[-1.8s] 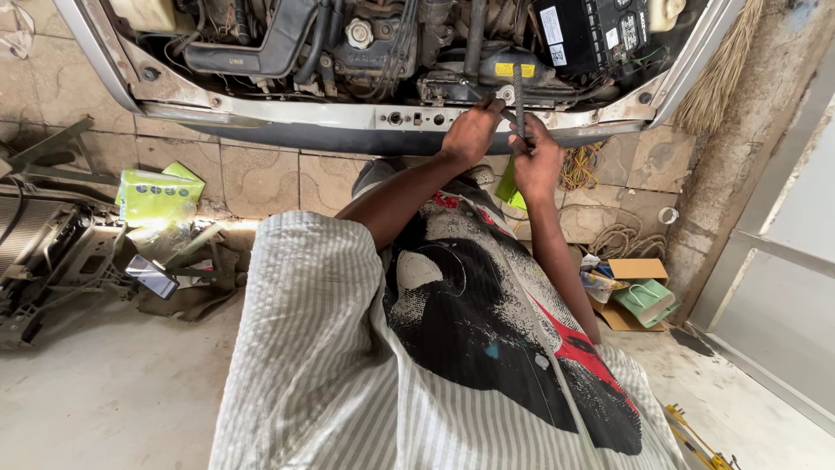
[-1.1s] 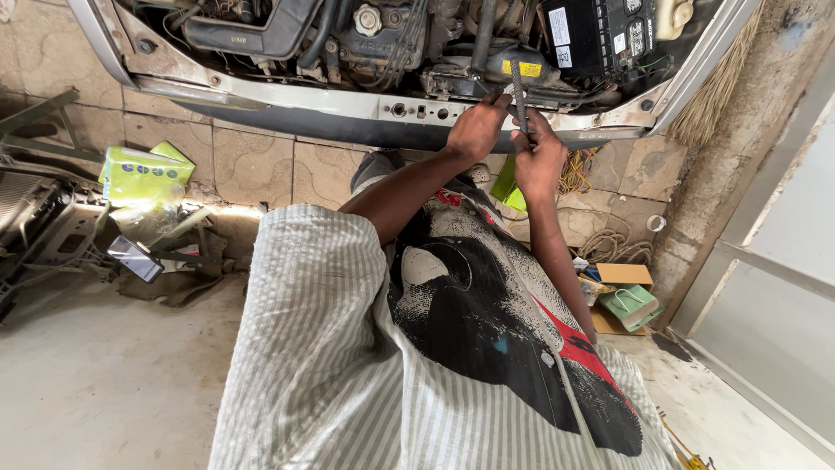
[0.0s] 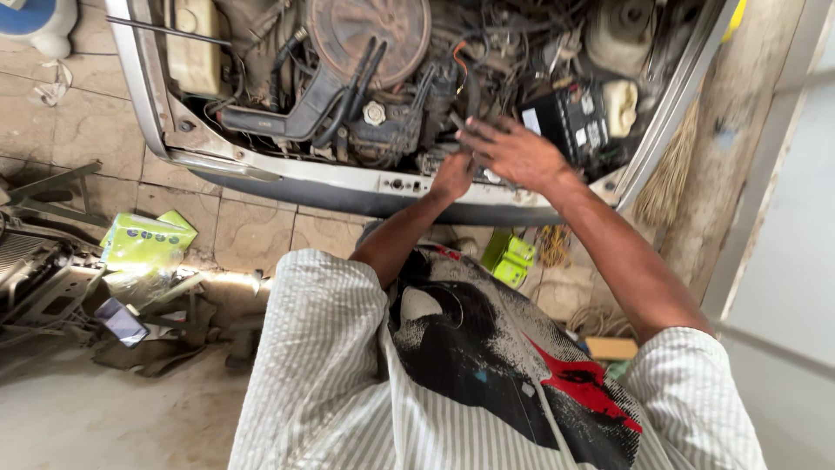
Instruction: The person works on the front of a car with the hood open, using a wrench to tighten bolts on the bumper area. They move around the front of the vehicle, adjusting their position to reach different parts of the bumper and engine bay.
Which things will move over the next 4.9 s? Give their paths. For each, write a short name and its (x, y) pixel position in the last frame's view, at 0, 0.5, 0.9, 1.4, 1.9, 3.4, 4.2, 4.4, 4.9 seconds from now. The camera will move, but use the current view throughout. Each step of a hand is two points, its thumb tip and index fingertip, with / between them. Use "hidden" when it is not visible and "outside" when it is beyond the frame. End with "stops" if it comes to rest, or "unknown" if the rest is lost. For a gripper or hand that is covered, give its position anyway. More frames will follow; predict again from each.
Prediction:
metal T-handle socket wrench: (471, 138) (482, 145) (488, 146) (483, 137) (473, 143) (476, 140) (470, 222) (457, 241) (391, 284)
left hand: (478, 158)/(476, 154) (488, 149)/(484, 143) (490, 148)/(483, 142) (494, 151)/(490, 143) (491, 150)/(486, 147) (485, 159)/(482, 158) (474, 230)/(478, 215) (461, 246)/(464, 230) (390, 281)/(383, 258)
right hand: (503, 161)/(480, 155) (518, 169)/(475, 146) (507, 152)/(482, 142) (497, 166)/(491, 135) (504, 154)/(485, 138) (467, 136)/(484, 139) (481, 232)/(489, 231) (468, 258)/(472, 258) (399, 300)/(404, 296)

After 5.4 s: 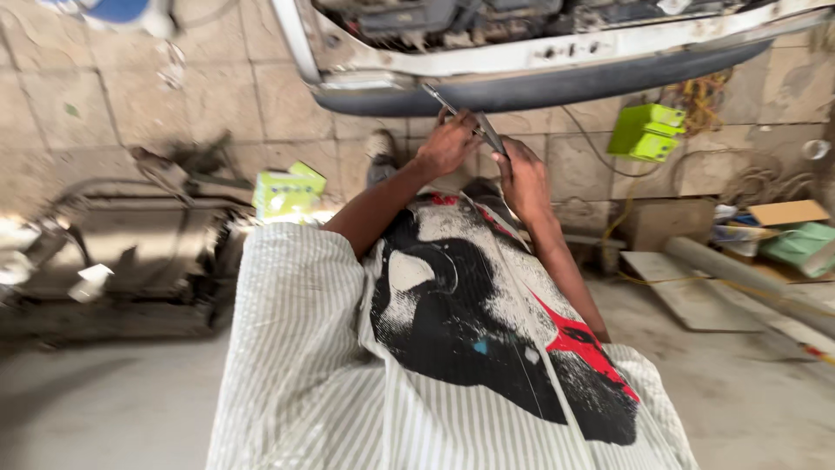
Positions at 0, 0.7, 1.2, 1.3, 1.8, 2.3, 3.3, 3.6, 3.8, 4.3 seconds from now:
metal T-handle socket wrench: (480, 125) (411, 106) (404, 87) (399, 83) (361, 23) (370, 25) (376, 35) (384, 31) (376, 31) (378, 50)
left hand: (486, 133)/(480, 111) (424, 118)/(419, 101) (421, 103)/(423, 92) (418, 89)/(421, 79) (378, 29)/(380, 23) (383, 31)/(384, 22) (383, 40)/(383, 30) (390, 47)/(388, 36) (388, 45)/(388, 37) (394, 59)/(397, 47)
right hand: (495, 152)/(498, 137) (417, 133)/(422, 121) (409, 109)/(410, 91) (409, 96)/(406, 76) (384, 35)/outside (366, 20)/outside (399, 46)/(357, 18) (372, 28)/outside (389, 48)/(347, 9) (369, 58)/(370, 20)

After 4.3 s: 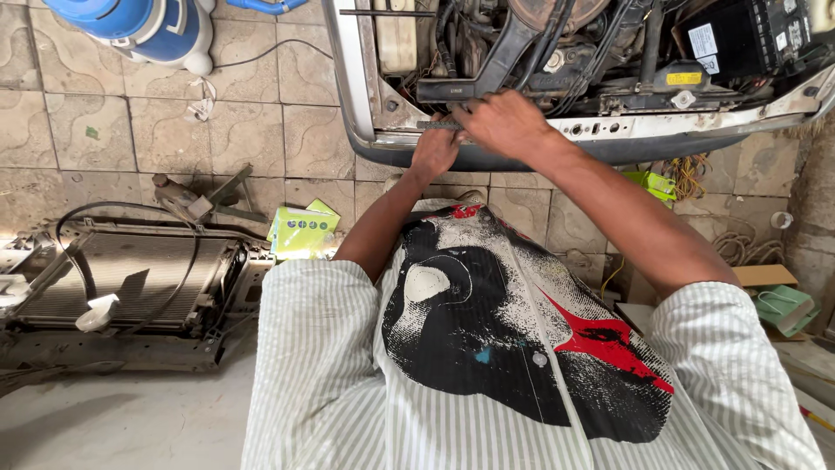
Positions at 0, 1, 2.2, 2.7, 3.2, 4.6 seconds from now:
metal T-handle socket wrench: (457, 125) (475, 108) (474, 104) (473, 102) (476, 96) (466, 98)
left hand: (463, 131)/(465, 121) (487, 108)/(494, 90) (487, 18)/(481, 12) (447, 28)/(453, 29) (461, 18)/(458, 17) (481, 136)/(466, 100)
right hand: (460, 136)/(465, 104) (498, 83)/(502, 65) (482, 121)/(490, 123) (454, 106)/(492, 66) (485, 114)/(467, 101) (473, 114)/(460, 73)

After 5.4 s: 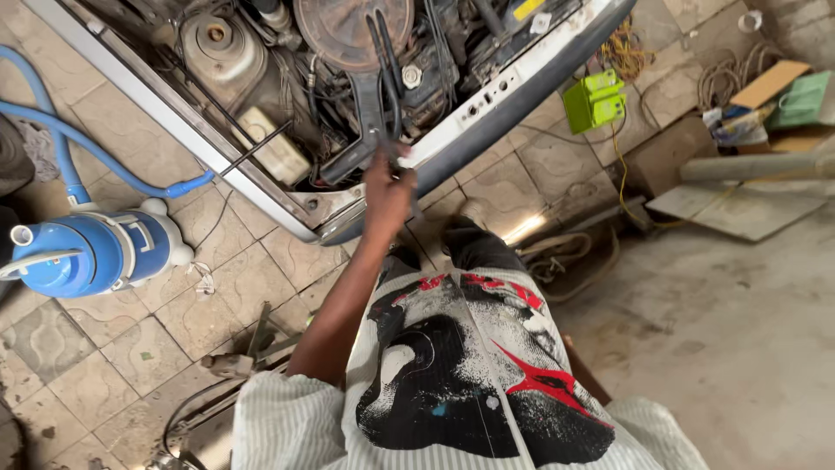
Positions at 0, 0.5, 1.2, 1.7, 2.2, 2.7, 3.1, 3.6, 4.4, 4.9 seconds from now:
metal T-handle socket wrench: (395, 170) (566, 171) (654, 73) outside outside outside outside outside outside outside
left hand: (411, 176)/(407, 155) (560, 193)/(562, 171) (647, 75)/(635, 44) outside outside outside outside outside outside outside
right hand: (524, 295)/(539, 291) (620, 191)/(636, 169) (673, 76)/(670, 66) outside outside outside outside outside outside outside

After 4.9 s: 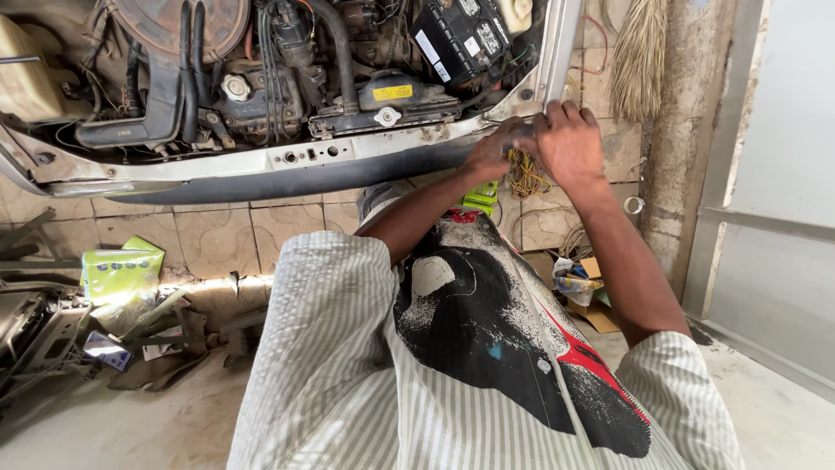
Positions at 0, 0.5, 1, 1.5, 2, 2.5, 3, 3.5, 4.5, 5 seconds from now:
metal T-handle socket wrench: (527, 129) (531, 126) (523, 122) (532, 133) (525, 132) (517, 134) (513, 124) (505, 189) (253, 184) (143, 181)
left hand: (501, 164)/(520, 113) (499, 166)/(520, 111) (502, 166)/(525, 110) (505, 171)/(522, 110) (542, 168)/(516, 106) (528, 148)/(522, 103) (408, 207)/(399, 200) (293, 296)/(285, 296) (142, 230)/(147, 225) (115, 202)/(121, 191)
right hand: (529, 141)/(541, 123) (528, 133)/(548, 129) (530, 125)/(547, 101) (557, 136)/(527, 105) (529, 121)/(541, 81) (522, 130)/(544, 92) (518, 129)/(519, 120) (502, 195)/(493, 182) (245, 197)/(270, 195) (131, 188)/(154, 177)

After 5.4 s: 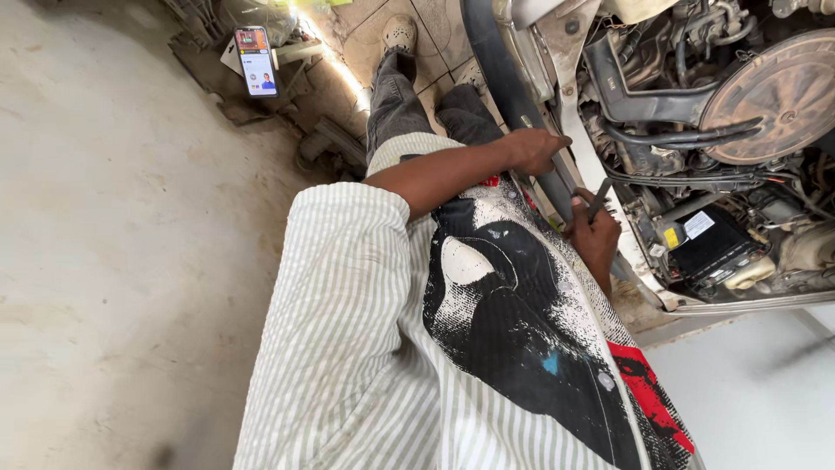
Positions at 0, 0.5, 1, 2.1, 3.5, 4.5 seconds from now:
metal T-handle socket wrench: (581, 193) (554, 193) (545, 193) (516, 199) (555, 179) (556, 170)
left hand: (549, 167)/(569, 140) (531, 161)/(537, 154) (524, 157)/(532, 152) (502, 183)/(530, 159) (554, 174)/(567, 153) (552, 169)/(566, 151)
right hand: (574, 198)/(575, 193) (548, 195)/(553, 189) (539, 195)/(544, 190) (501, 222)/(502, 220) (550, 208)/(549, 204) (550, 197)/(549, 194)

